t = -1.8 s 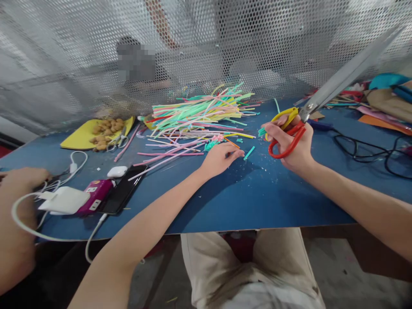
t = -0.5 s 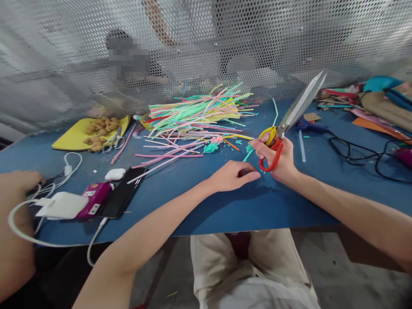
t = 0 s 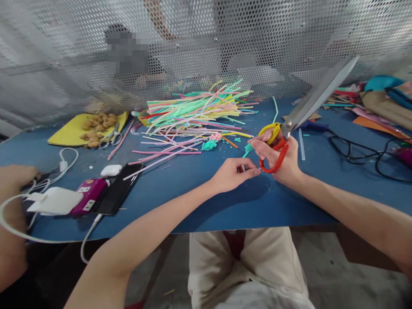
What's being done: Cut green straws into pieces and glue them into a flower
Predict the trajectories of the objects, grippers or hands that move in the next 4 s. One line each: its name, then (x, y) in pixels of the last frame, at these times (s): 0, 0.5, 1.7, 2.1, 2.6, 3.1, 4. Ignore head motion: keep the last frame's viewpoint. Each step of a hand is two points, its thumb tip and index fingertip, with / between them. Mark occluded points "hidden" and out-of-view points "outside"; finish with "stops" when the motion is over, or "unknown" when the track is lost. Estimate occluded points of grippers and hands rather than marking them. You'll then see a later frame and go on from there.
large scissors with red and yellow handles: (288, 127) (306, 111) (324, 100) (326, 100) (321, 105) (320, 103) (290, 119)
small green straw flower: (248, 149) (261, 134) (276, 118) (273, 121) (269, 126) (271, 125) (258, 138)
left hand: (263, 172)/(257, 177) (249, 162)/(246, 160) (237, 145)/(233, 150) (278, 167)/(272, 159) (290, 156)/(281, 160) (223, 112)/(220, 108) (252, 154)/(248, 152)
right hand: (253, 145)/(266, 142) (266, 130)/(281, 129) (282, 114)/(297, 116) (279, 117)/(295, 118) (276, 121)/(288, 121) (276, 120)/(290, 120) (260, 133)/(272, 133)

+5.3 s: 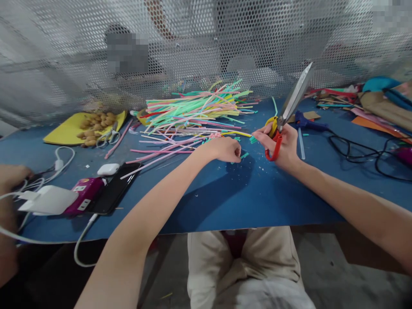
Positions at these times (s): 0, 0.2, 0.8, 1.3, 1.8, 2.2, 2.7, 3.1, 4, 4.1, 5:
large scissors with red and yellow handles: (282, 122) (282, 121) (279, 123) (276, 127) (276, 127) (262, 134) (257, 138) (257, 136) (279, 120) (280, 119) (275, 124)
small green straw flower: (253, 140) (254, 139) (253, 140) (251, 142) (249, 145) (244, 152) (247, 156) (250, 159) (254, 145) (252, 145) (246, 149)
short green straw piece: (245, 155) (243, 158) (233, 145) (238, 138) (244, 129) (240, 138) (239, 143) (247, 152) (253, 142) stops
left hand: (238, 161)/(235, 160) (236, 160)/(235, 160) (222, 144)/(223, 147) (211, 133)/(208, 136) (245, 141)/(244, 141) (244, 147)/(244, 150) (249, 157)/(247, 155) (257, 166)/(252, 165) (245, 149)/(242, 151) (245, 148)/(242, 150) (249, 154)/(250, 155)
right hand: (253, 138)/(265, 134) (254, 137)/(266, 134) (256, 136)/(265, 135) (254, 139)/(263, 137) (251, 143)/(261, 138) (244, 151)/(253, 144) (243, 152)/(251, 148) (242, 153)/(250, 145) (251, 139)/(261, 136) (251, 138)/(261, 136) (249, 145)/(258, 140)

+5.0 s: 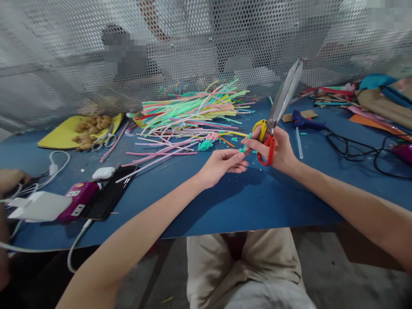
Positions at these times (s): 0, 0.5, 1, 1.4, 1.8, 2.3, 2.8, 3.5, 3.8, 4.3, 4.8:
large scissors with red and yellow handles: (271, 124) (263, 132) (257, 134) (262, 128) (258, 129) (253, 134) (245, 150) (242, 150) (242, 151) (241, 151) (256, 127)
small green straw flower: (243, 150) (241, 147) (242, 152) (243, 153) (240, 152) (220, 135) (225, 142) (226, 143) (225, 143) (222, 142) (222, 139)
short green straw piece: (247, 142) (246, 138) (245, 141) (248, 138) (247, 139) (223, 122) (233, 131) (235, 132) (235, 132) (136, 212) (136, 212)
left hand: (246, 155)/(247, 156) (246, 154)/(246, 157) (248, 158)/(246, 163) (240, 147)/(242, 159) (248, 155)/(248, 165) (226, 138)/(225, 152) (227, 144)/(223, 160) (227, 145)/(220, 160) (225, 145)/(219, 161) (223, 146)/(218, 160) (223, 142)/(218, 157)
right hand: (245, 146)/(255, 140) (242, 151)/(250, 144) (241, 154)/(250, 146) (242, 150)/(253, 143) (240, 152)/(251, 145) (247, 154)/(256, 148) (242, 167)/(252, 160) (242, 169)/(248, 162) (238, 167)/(247, 163) (234, 165)/(248, 161) (245, 140)/(255, 141)

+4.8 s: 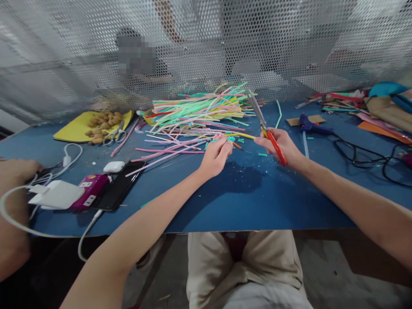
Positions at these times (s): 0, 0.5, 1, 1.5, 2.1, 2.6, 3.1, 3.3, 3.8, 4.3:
large scissors with red and yellow handles: (265, 129) (260, 133) (259, 140) (276, 122) (275, 128) (276, 130) (272, 133) (271, 134) (269, 137) (269, 134)
small green straw flower: (230, 139) (230, 135) (231, 137) (244, 143) (244, 144) (243, 146) (244, 150) (244, 152) (244, 155) (247, 155)
left hand: (232, 142)/(226, 156) (234, 138)/(235, 148) (236, 139)/(237, 148) (247, 149)/(245, 161) (247, 149)/(246, 159) (249, 152)/(245, 162) (250, 155)/(245, 167) (251, 157)/(245, 170) (250, 162)/(245, 172) (253, 160)/(251, 170)
right hand: (253, 141)/(263, 143) (263, 147)/(270, 142) (263, 154)/(266, 149) (251, 143)/(265, 141) (250, 146)/(262, 145) (250, 148)/(262, 145) (248, 153)/(260, 148) (249, 157)/(259, 149) (249, 161)/(256, 151) (249, 156)/(259, 149)

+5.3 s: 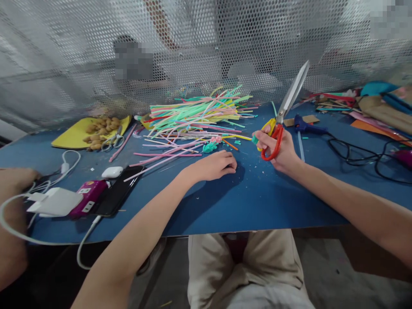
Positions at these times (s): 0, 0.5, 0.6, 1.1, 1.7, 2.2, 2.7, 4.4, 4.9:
large scissors with red and yellow handles: (280, 117) (289, 112) (288, 113) (288, 112) (281, 118) (280, 118) (279, 120) (271, 125) (269, 127)
small green straw flower: (255, 140) (260, 135) (259, 136) (261, 135) (257, 142) (256, 143) (255, 143) (251, 147) (250, 149)
short green straw piece: (148, 207) (148, 207) (148, 207) (148, 207) (154, 206) (177, 195) (269, 177) hidden (238, 156)
left hand: (236, 170)/(234, 171) (197, 129)/(195, 131) (171, 115)/(164, 115) (139, 124)/(131, 125) (155, 207)/(146, 211) (174, 196)/(176, 192) (264, 176)/(265, 177) unknown
right hand: (257, 134)/(267, 135) (262, 128)/(273, 130) (261, 129)/(272, 130) (261, 130)/(273, 130) (258, 136)/(267, 135) (256, 138)/(266, 136) (256, 137)/(266, 136) (251, 142)/(261, 140) (250, 145)/(259, 142)

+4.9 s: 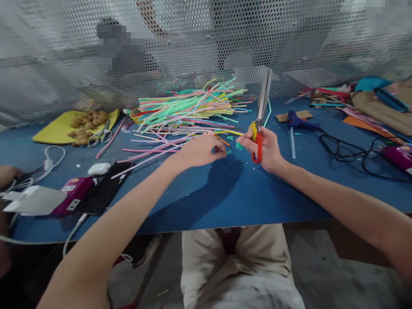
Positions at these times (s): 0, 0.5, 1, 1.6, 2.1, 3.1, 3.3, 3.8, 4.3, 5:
large scissors with red and yellow handles: (259, 124) (256, 126) (248, 132) (250, 130) (251, 128) (250, 129) (250, 129) (251, 129) (240, 139) (238, 140)
small green straw flower: (239, 146) (237, 147) (233, 151) (235, 150) (236, 148) (235, 148) (235, 148) (234, 149) (227, 155) (227, 159)
short green straw piece: (228, 154) (229, 140) (229, 145) (233, 145) (234, 143) (233, 144) (233, 144) (232, 144) (227, 152) (226, 156)
left hand: (226, 154)/(224, 153) (232, 148)/(231, 149) (235, 154)/(227, 148) (220, 153)/(214, 155) (197, 139)/(201, 135) (202, 134)/(203, 127) (198, 136)/(200, 127) (217, 142)/(216, 142) (238, 161)/(237, 167) (239, 166)/(235, 172)
right hand: (239, 142)/(249, 139) (235, 144)/(247, 141) (229, 152)/(241, 147) (231, 149)/(243, 144) (233, 146)/(243, 142) (233, 146)/(242, 142) (233, 146)/(242, 142) (232, 147)/(242, 143) (226, 156)/(237, 150) (226, 159)/(234, 150)

